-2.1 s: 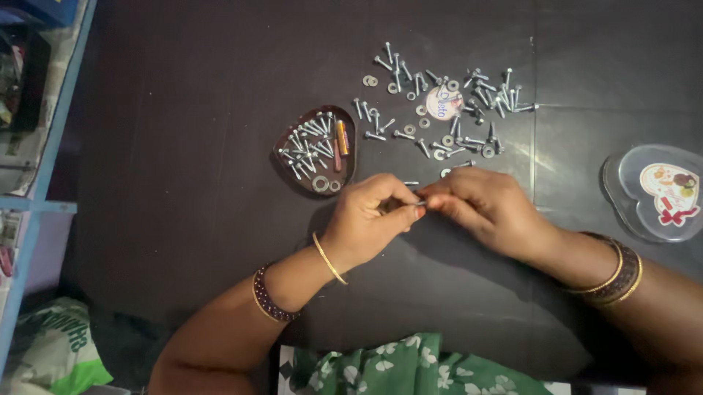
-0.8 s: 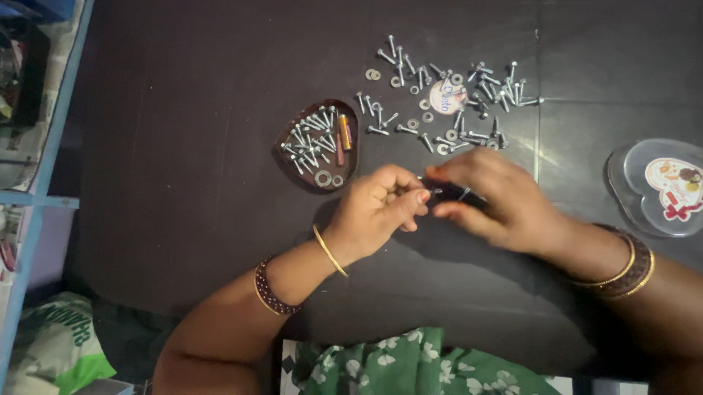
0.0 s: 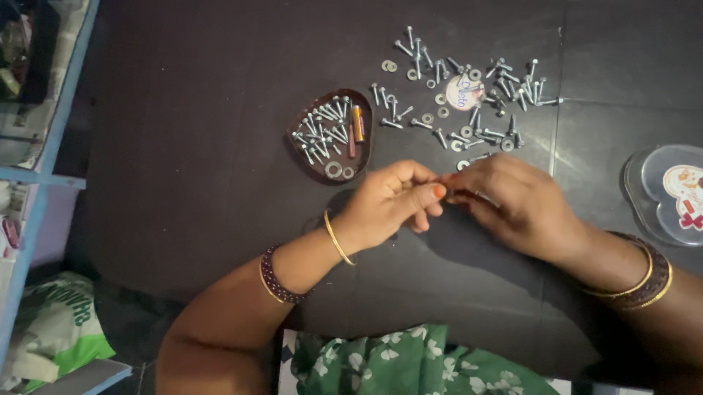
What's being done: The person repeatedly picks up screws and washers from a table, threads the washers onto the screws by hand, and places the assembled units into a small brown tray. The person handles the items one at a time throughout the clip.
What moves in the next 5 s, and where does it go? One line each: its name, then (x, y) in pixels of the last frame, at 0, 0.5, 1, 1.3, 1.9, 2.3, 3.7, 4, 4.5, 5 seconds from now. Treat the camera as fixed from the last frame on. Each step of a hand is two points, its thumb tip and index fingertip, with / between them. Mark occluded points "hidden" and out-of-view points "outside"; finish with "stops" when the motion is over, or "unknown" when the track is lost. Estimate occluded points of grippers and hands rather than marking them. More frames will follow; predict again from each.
left hand: (434, 189)/(440, 187) (438, 197)/(432, 187) (432, 189)/(427, 195) (433, 193)/(429, 194) (431, 191)/(430, 212) (436, 193)/(433, 209) (428, 190)/(430, 212) (429, 190)/(433, 215) (432, 194)/(432, 198) (438, 200)/(437, 193)
right hand: (461, 205)/(450, 181) (451, 205)/(451, 180) (454, 200)/(447, 176) (450, 195)/(442, 174) (458, 212)/(454, 182) (456, 215)/(456, 185) (464, 205)/(449, 183) (460, 217)/(454, 186) (461, 216)/(455, 180) (454, 212)/(454, 182)

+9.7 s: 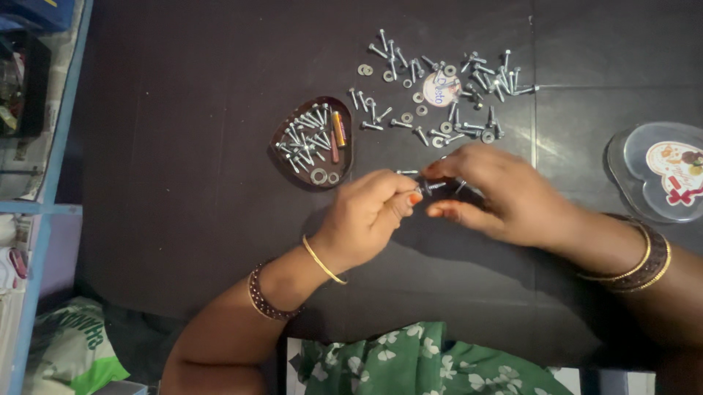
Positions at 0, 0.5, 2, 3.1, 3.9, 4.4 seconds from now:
silver screw with dark washer: (431, 187) (431, 198) (433, 202) (429, 196) (422, 186) (422, 193)
left hand: (412, 198)/(414, 191) (412, 200)/(416, 204) (413, 201)/(416, 212) (418, 202)/(409, 204) (419, 201)/(421, 171) (422, 205)/(424, 181)
right hand: (438, 216)/(434, 176) (443, 212)/(432, 185) (444, 213)/(430, 186) (436, 215)/(429, 187) (449, 174)/(435, 196) (436, 198)/(439, 192)

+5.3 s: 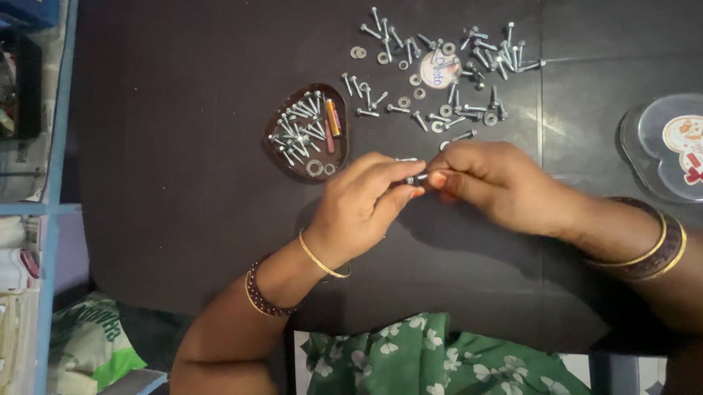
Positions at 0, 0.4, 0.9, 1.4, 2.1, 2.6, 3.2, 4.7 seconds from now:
left hand: (412, 190)/(418, 164) (410, 187)/(414, 163) (412, 192)/(416, 169) (416, 192)/(417, 172) (413, 191)/(415, 165) (426, 202)/(420, 146) (408, 167)/(414, 151) (415, 188)/(416, 165)
right hand: (441, 181)/(435, 185) (435, 178)/(437, 178) (442, 191)/(437, 179) (439, 191)/(432, 168) (437, 187)/(432, 176) (447, 171)/(440, 180) stops

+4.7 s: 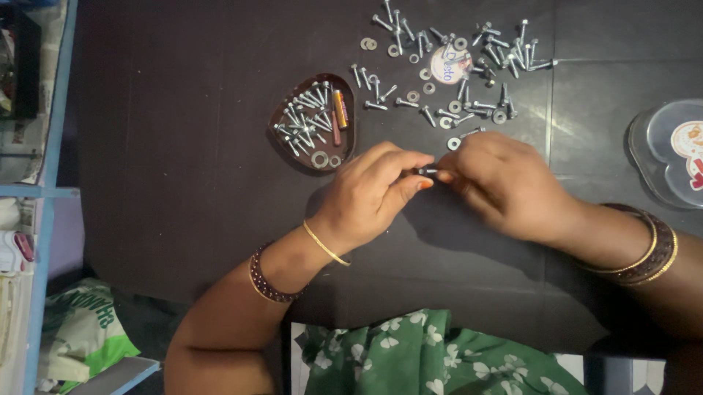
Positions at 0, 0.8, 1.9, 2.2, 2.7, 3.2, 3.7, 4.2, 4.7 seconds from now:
silver hex-head screw: (413, 159) (413, 159) (413, 159) (413, 159) (413, 159) (425, 165) (439, 172) (442, 185) (321, 105)
left hand: (422, 183)/(425, 159) (425, 185)/(427, 162) (296, 105)/(292, 100) (297, 100)/(293, 103) (279, 89)/(273, 98) (412, 171)/(428, 143) (426, 181)/(426, 168) (432, 194)/(434, 174) (310, 125)/(300, 109)
right hand: (454, 184)/(447, 171) (450, 170)/(441, 177) (448, 179)/(437, 148) (445, 177)/(436, 151) (461, 166)/(451, 143) (529, 81)/(519, 73) (461, 186)/(452, 164) (448, 202)/(445, 189) (457, 195)/(441, 179)

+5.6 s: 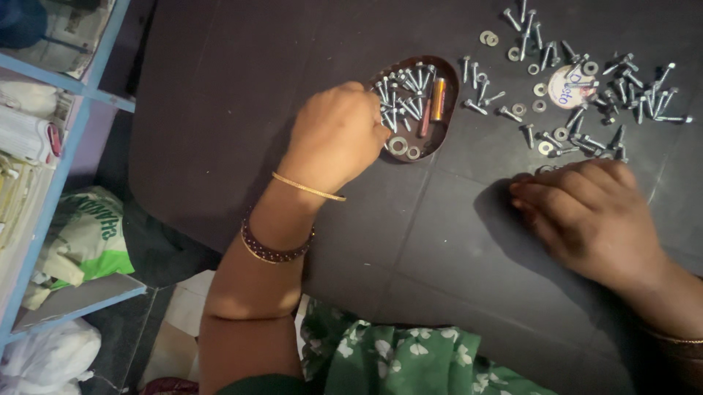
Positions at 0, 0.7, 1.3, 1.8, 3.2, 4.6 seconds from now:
silver hex-head screw: (554, 200) (554, 200) (510, 184) (511, 187) hidden (385, 86)
left hand: (379, 128)/(368, 123) (515, 227)/(529, 182) (506, 201)/(524, 159) (519, 196)/(506, 183) (392, 119)/(382, 121) (380, 85)/(369, 88)
right hand: (526, 209)/(520, 192) (543, 157)/(548, 122) (520, 197)/(530, 180) (519, 202)/(526, 186) (514, 215)/(499, 196) (511, 216)/(503, 199)

